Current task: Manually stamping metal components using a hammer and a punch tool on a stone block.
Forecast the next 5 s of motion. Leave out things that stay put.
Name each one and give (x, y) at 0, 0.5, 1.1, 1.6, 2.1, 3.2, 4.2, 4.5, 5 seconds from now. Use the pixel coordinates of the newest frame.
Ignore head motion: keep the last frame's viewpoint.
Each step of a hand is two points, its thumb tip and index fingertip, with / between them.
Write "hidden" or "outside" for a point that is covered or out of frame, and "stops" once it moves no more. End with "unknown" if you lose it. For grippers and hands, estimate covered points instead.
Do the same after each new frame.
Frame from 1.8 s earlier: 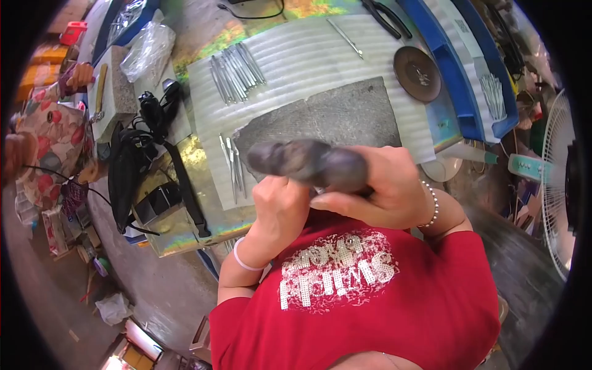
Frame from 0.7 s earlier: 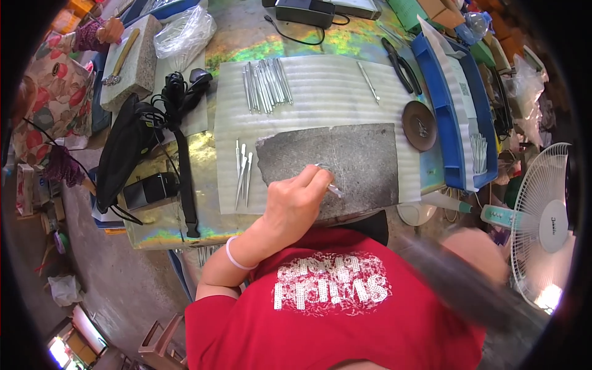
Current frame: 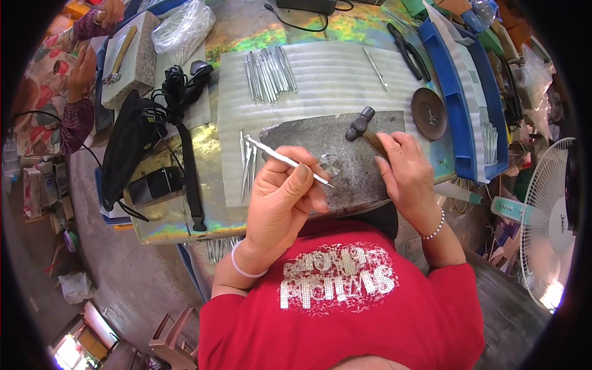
slim silver metal handle: (288, 161) (322, 183) (333, 207) (338, 188) (273, 196) (328, 188) (329, 210) (333, 199) (334, 198)
slim silver metal handle with tip: (375, 68) (375, 68) (375, 68) (375, 68) (368, 50) (344, 192) (335, 208) (339, 196) (341, 194)
left hand: (301, 168)/(311, 165) (316, 182)/(326, 176) (330, 214)/(333, 200) (320, 200)/(324, 193) (261, 197)/(269, 187) (322, 201)/(324, 189) (334, 202)/(329, 198) (343, 196)/(333, 187) (348, 194)/(338, 188)
right hand: (385, 158)/(383, 131) (348, 182)/(347, 171) (343, 189)/(340, 186) (351, 171)/(347, 169) (377, 67)/(378, 49) (343, 194)/(340, 191) (337, 174)/(345, 181) (337, 153)/(343, 164) (344, 150)/(347, 162)

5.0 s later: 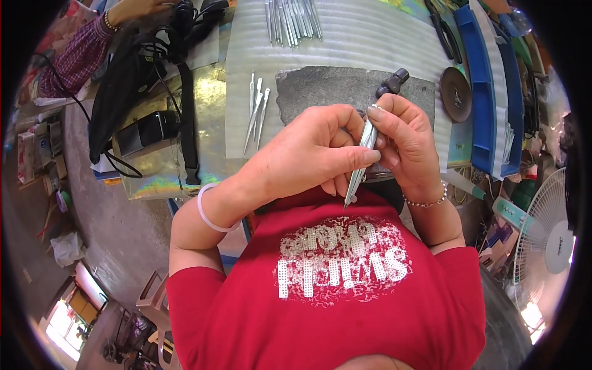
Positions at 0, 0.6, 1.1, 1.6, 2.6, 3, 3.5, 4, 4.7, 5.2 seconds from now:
ball-peen hammer with wooden handle: (391, 88) (391, 88) (391, 88) (410, 104) (414, 121) (414, 122) (413, 126) (409, 144) (452, 171) (420, 178)
slim silver metal handle: (359, 159) (333, 114) (308, 144) (310, 108) (309, 108) (310, 114) (308, 112) (342, 158) (363, 147) (362, 141)
slim silver metal handle with tip: (366, 155) (438, 85) (403, 33) stops
left hand: (378, 156)/(364, 148) (347, 145)/(335, 119) (322, 152)/(320, 146) (340, 128)/(336, 118) (339, 121)/(335, 115) (339, 126)/(336, 117) (335, 122)/(334, 117) (342, 144)/(353, 128) (346, 140)/(359, 132) (349, 137)/(360, 132)
right hand: (377, 107)/(377, 121) (444, 35)/(435, 46) (404, 27)/(411, 24) (409, 133)/(412, 104) (406, 145)/(407, 123) (408, 145)/(407, 121) (408, 149)/(410, 123) (398, 174)/(401, 137) (442, 203)/(453, 166) (428, 214)/(438, 174)

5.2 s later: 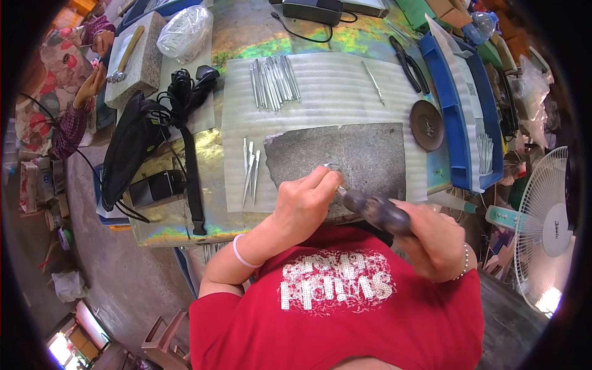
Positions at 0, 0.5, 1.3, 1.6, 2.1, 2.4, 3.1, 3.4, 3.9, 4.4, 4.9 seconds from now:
ball-peen hammer with wooden handle: (384, 216) (399, 180) (387, 150) stops
slim silver metal handle: (340, 190) (300, 174) (318, 189) (341, 195) (338, 219) (340, 218) (342, 217) (348, 215) (350, 193) (348, 195) (346, 198)
left hand: (330, 187)/(338, 183) (331, 188)/(331, 184) (323, 186)/(325, 185) (310, 196)/(320, 191) (339, 224)/(339, 216) (341, 224)/(341, 219) (341, 222)/(343, 218) (346, 217)/(351, 210) (347, 200)/(346, 199) (351, 200)/(348, 192) (345, 205)/(345, 200)
right hand: (398, 243)/(398, 210) (409, 204)/(411, 172) (340, 196)/(343, 180) (357, 189)/(362, 182) (340, 201)/(338, 199) (340, 200)/(337, 199) (342, 199)/(335, 194) (347, 192)/(340, 188) (349, 174)/(341, 168) unknown

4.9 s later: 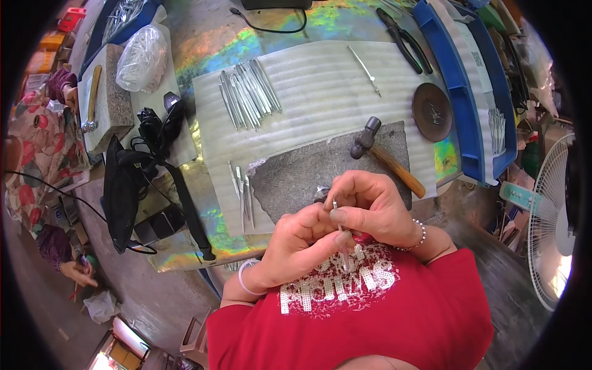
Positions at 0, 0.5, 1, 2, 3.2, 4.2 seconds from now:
slim silver metal handle: (339, 229) (338, 232) (335, 228) (333, 240) (318, 213) (288, 80)
left hand: (340, 234)/(340, 228) (341, 238)/(334, 231) (343, 239)/(327, 235) (332, 244)/(334, 239) (321, 220)/(326, 211) (283, 228)/(294, 223)
right hand: (336, 213)/(332, 205) (337, 211)/(328, 206) (338, 212)/(327, 208) (334, 221)/(324, 215) (345, 248)/(332, 247) (276, 70)/(281, 66)

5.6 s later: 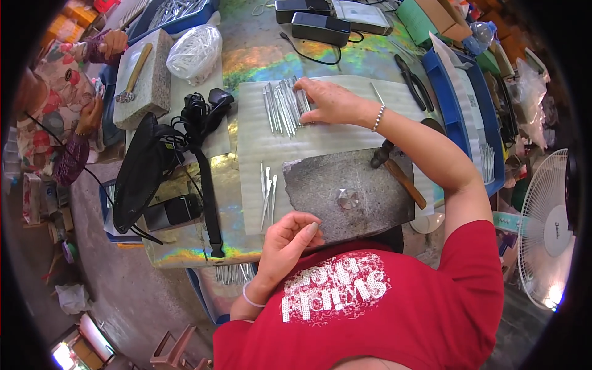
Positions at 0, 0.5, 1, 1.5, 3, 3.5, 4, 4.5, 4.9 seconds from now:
ball-peen hammer with wooden handle: (397, 172) (397, 172) (397, 172) (397, 172) (397, 172) (392, 169) (391, 166) (395, 185) (444, 159)
slim silver metal handle: (266, 203) (266, 203) (266, 203) (266, 203) (266, 203) (266, 203) (265, 201) (275, 199) (318, 203)
left hand: (313, 226)/(317, 222) (315, 228)/(319, 222) (306, 230)/(309, 224) (256, 219)/(252, 210) (258, 226)/(255, 218) (259, 193)/(255, 178) (255, 216)/(251, 193) (268, 224)/(262, 197) (296, 209)/(297, 198)
right hand: (303, 116)/(297, 87) (319, 122)/(306, 95) (327, 120)/(314, 97) (389, 153)/(389, 138) (356, 118)/(356, 109) (400, 193)/(404, 169) (402, 184)/(401, 161) (393, 199)/(393, 186) (437, 166)/(436, 161)

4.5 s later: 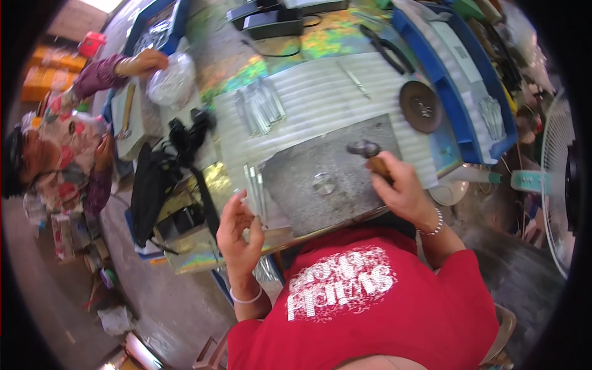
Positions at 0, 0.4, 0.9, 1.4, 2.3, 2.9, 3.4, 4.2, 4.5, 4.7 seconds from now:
ball-peen hammer with wooden handle: (375, 162) (434, 121) (415, 87) (412, 87) (372, 150) (337, 183) (337, 182) (324, 193) (350, 170) (323, 182)
slim silver metal handle: (243, 199) (285, 195) (286, 199) (289, 194) (266, 203) (278, 208) (277, 202) (267, 209) (246, 215) (247, 216)
left hand: (255, 222)/(242, 198) (277, 204)/(272, 194) (289, 204)/(290, 197) (293, 201)/(292, 196) (297, 211)/(301, 200) (293, 204)/(303, 198) (292, 200)/(301, 192) (287, 202)/(295, 198) (267, 210)/(272, 205) (270, 212)/(274, 205)
right hand: (375, 177)/(373, 163) (423, 131)/(421, 125) (415, 100)/(421, 98) (419, 102)/(422, 99) (360, 178)/(355, 167) (322, 210)/(321, 205) (317, 197)/(320, 192) (314, 208)/(318, 192) (342, 190)/(342, 162) (328, 202)/(324, 168)

